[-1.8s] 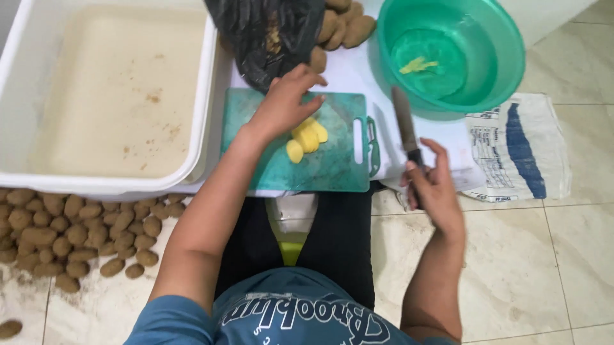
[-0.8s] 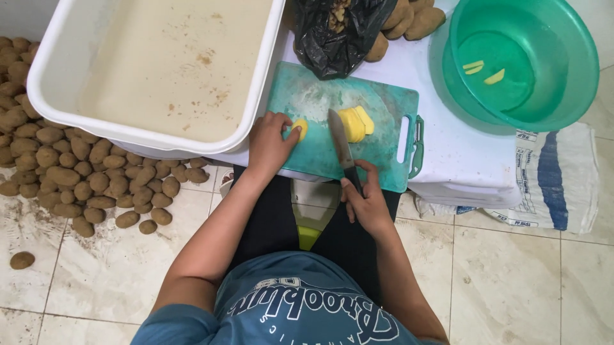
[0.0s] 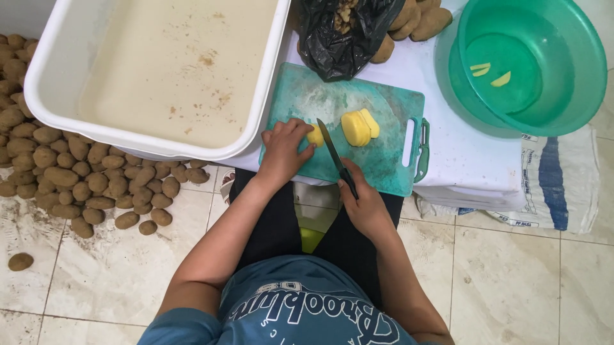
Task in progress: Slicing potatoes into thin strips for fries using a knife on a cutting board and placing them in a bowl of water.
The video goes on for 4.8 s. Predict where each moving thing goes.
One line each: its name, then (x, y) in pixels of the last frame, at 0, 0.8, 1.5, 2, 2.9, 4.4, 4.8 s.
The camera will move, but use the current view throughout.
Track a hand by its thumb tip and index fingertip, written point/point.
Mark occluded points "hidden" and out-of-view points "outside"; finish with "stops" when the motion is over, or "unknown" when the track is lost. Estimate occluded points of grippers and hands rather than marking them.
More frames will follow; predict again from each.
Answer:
black-handled kitchen knife: (339, 164) (337, 160) (338, 158) (337, 156) (347, 184) (331, 166) (344, 173)
right hand: (343, 181)/(343, 160) (344, 186)/(340, 156) (346, 186)/(340, 156) (343, 185)/(337, 154) (360, 214)/(353, 185) (339, 195)/(332, 166) (350, 201)/(346, 171)

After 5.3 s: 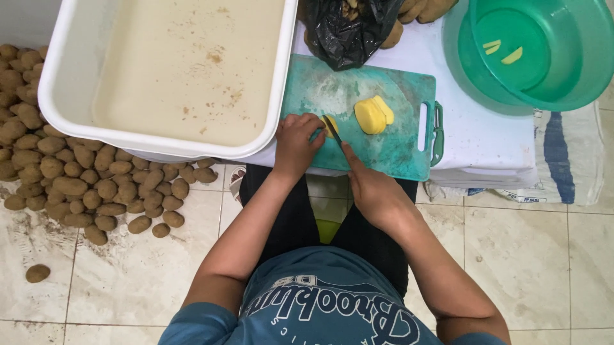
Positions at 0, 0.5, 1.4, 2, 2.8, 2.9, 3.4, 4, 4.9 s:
black-handled kitchen knife: (342, 148) (339, 147) (342, 149) (338, 146) (386, 157) (387, 155) (384, 157) (603, 121) (407, 149)
small peeled potato slice: (328, 126) (327, 126) (327, 125) (328, 125) (326, 125) (327, 126) (346, 128) (408, 99) (499, 58)
left hand: (327, 134)/(325, 130) (324, 128)/(324, 127) (321, 129)/(320, 128) (322, 128)/(322, 128) (326, 128)/(322, 120) (329, 130)/(329, 117) (349, 136)/(353, 119) (531, 40)/(547, 24) (375, 122)/(359, 103)
right hand: (355, 175)/(348, 144) (354, 178)/(341, 145) (352, 172)/(346, 144) (351, 173)/(340, 141) (397, 168)/(385, 143) (399, 164)/(385, 142) (400, 168)/(382, 146) (597, 135)/outside (411, 168)/(411, 142)

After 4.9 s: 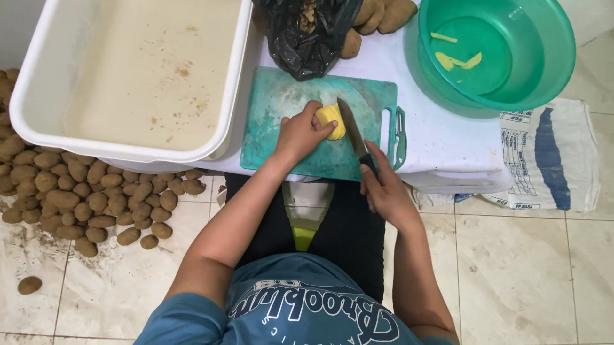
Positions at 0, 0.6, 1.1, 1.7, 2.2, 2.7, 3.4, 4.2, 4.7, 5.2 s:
black-handled kitchen knife: (362, 149) (346, 161) (337, 161) (315, 154) (311, 150) (311, 149) (332, 178) (309, 147) (309, 152) (329, 167)
oval peeled potato slice: (329, 122) (311, 130) (289, 132) (296, 135) stops
left hand: (335, 126)/(321, 109) (310, 136)/(305, 117) (287, 136)/(277, 115) (298, 153)/(293, 135) (299, 152)/(294, 134) (300, 151)/(295, 134) (300, 147)/(293, 133) (295, 148)/(292, 137) stops
right hand: (365, 168)/(367, 143) (351, 174)/(353, 152) (343, 177)/(346, 155) (322, 173)/(319, 147) (320, 174)/(313, 145) (320, 174)/(310, 145) (344, 204)/(334, 175) (318, 167)/(313, 142) (318, 173)/(313, 152) (338, 189)/(333, 167)

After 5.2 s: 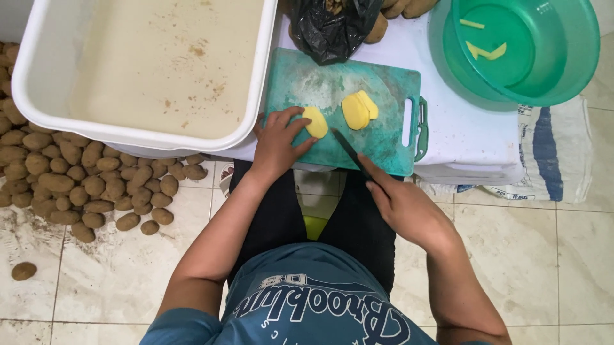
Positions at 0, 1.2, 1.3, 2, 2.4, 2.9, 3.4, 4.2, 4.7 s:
black-handled kitchen knife: (359, 162) (329, 136) (331, 142) (346, 152) (328, 140) (329, 138) (328, 139) (337, 162) (343, 153)
left hand: (315, 138)/(309, 124) (314, 135)/(307, 121) (313, 134)/(306, 121) (301, 119)/(300, 119) (305, 118)/(298, 125) (305, 117)/(298, 124) (305, 117)/(298, 124) (306, 115)/(298, 121) (305, 121)/(299, 125)
right hand: (370, 186)/(362, 162) (339, 157)/(332, 131) (341, 165)/(334, 140) (354, 174)/(347, 149) (337, 158)/(332, 131) (339, 159)/(333, 132) (340, 160)/(333, 133) (347, 185)/(337, 159) (354, 173)/(347, 148)

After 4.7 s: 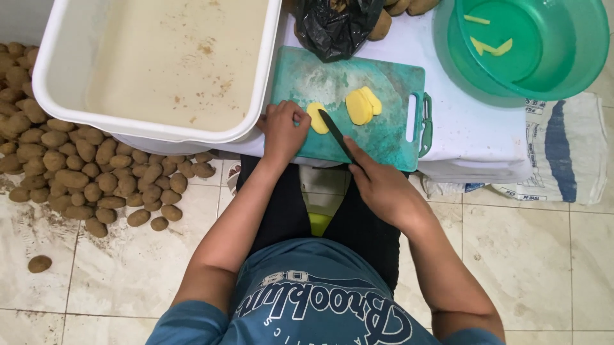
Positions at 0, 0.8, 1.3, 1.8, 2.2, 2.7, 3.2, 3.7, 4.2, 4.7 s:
black-handled kitchen knife: (344, 147) (326, 136) (341, 163) (375, 155) (355, 162) (363, 170) (407, 172) (400, 172) stops
oval peeled potato slice: (319, 118) (320, 117) (319, 116) (319, 119) (323, 127) (317, 122) (325, 108) (331, 111) (330, 112) (329, 117)
left hand: (307, 117)/(302, 121) (309, 118)/(303, 122) (309, 116)/(304, 120) (310, 125)/(306, 116) (312, 125)/(312, 113) (325, 130)/(318, 116) (320, 103)/(321, 103) (332, 105)/(326, 105) (330, 108)/(321, 107) (324, 105)/(327, 88)
right hand: (355, 166)/(348, 142) (337, 160)/(328, 129) (354, 189)/(344, 162) (386, 167)/(377, 142) (368, 170)/(355, 151) (374, 181)/(361, 155) (418, 186)/(410, 159) (411, 186)/(402, 159) stops

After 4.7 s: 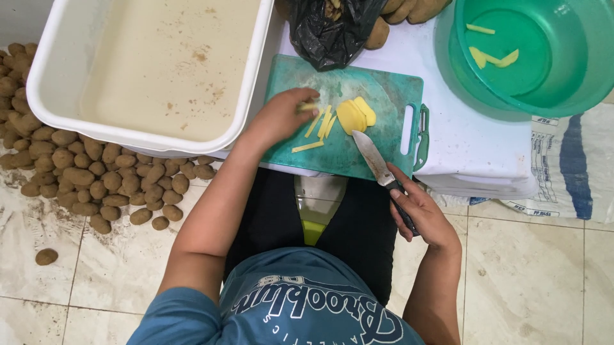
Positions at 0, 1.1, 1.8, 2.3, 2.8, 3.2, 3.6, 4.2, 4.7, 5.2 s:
black-handled kitchen knife: (387, 179) (379, 174) (384, 177) (388, 177) (353, 164) (348, 156) (500, 147) (495, 177) (387, 165) (379, 169)
oval peeled potato slice: (318, 125) (319, 121) (323, 119) (330, 114) (330, 113) (335, 109) (517, 58) (513, 77) stops
large oval peeled potato slice: (350, 118) (350, 118) (350, 118) (350, 118) (350, 118) (350, 118) (350, 118) (350, 118) (352, 120) (326, 118)
left hand: (313, 113)/(317, 96) (312, 129)/(310, 121) (325, 136)/(312, 108) (321, 117)/(315, 100) (320, 115)/(315, 106) (325, 119)/(321, 105) (494, 57)/(516, 37) (438, 49)/(447, 22) (357, 144)/(351, 104) (328, 140)/(329, 97)
right hand: (396, 193)/(390, 165) (388, 190)/(383, 161) (392, 193)/(388, 162) (395, 193)/(390, 163) (358, 173)/(355, 151) (354, 165)/(351, 141) (507, 162)/(515, 125) (501, 194)/(507, 161) (391, 183)/(393, 155) (384, 184)/(384, 159)

